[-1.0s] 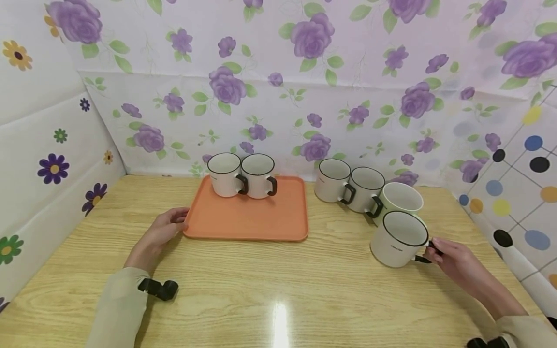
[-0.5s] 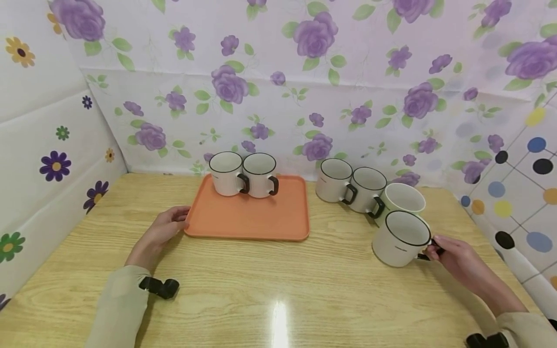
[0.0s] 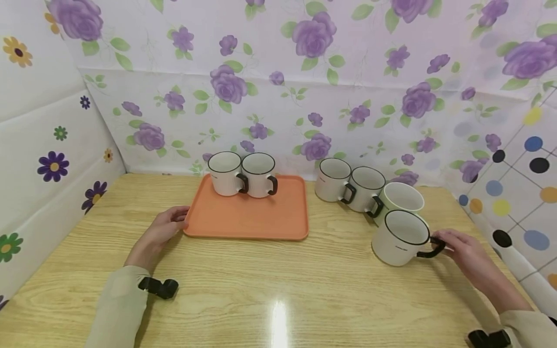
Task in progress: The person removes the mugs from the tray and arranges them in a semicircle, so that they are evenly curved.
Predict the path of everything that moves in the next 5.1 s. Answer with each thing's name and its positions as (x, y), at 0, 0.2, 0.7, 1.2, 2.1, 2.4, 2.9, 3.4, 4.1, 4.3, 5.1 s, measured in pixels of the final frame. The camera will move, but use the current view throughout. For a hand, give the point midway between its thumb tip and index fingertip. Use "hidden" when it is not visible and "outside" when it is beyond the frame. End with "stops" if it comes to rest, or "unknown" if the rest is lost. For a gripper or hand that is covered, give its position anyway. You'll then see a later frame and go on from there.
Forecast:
white enamel mug with black rim and handle: (259, 175) (259, 175) (259, 175) (259, 175) (259, 175) (257, 175) (261, 178) (271, 181) (288, 196) (295, 206) (344, 250)
right hand: (428, 233) (436, 218) (393, 167) (323, 156) (266, 178) (262, 180) (274, 181) (284, 180) (312, 196) (322, 206) (373, 248)

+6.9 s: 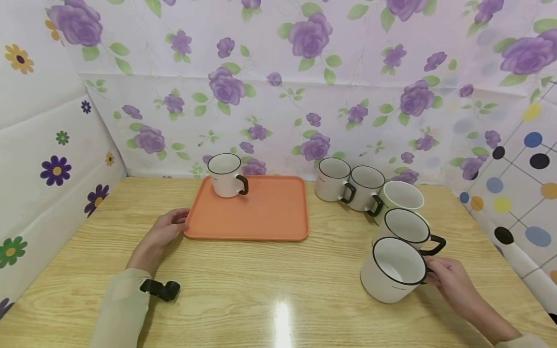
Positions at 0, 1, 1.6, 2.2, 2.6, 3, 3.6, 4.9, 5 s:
white enamel mug with black rim and handle: (225, 175) (225, 175) (225, 175) (225, 175) (225, 175) (225, 176) (232, 181) (255, 187) (257, 188)
right hand: (423, 265) (419, 211) (319, 157) (260, 171) (240, 175) (234, 182) (236, 190) (266, 205) (268, 207)

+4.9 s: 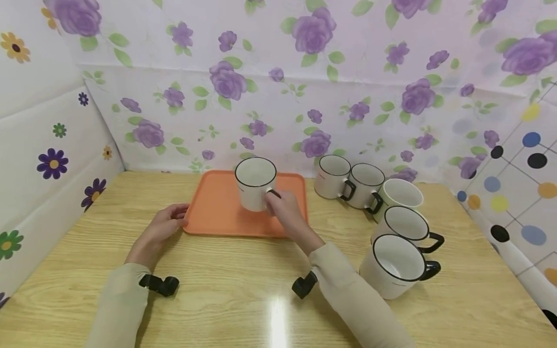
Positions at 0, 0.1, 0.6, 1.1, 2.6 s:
white enamel mug with black rim and handle: (256, 184) (258, 184) (276, 197) (294, 219) (345, 267)
right hand: (267, 202) (270, 204) (288, 224) (310, 246) (361, 297)

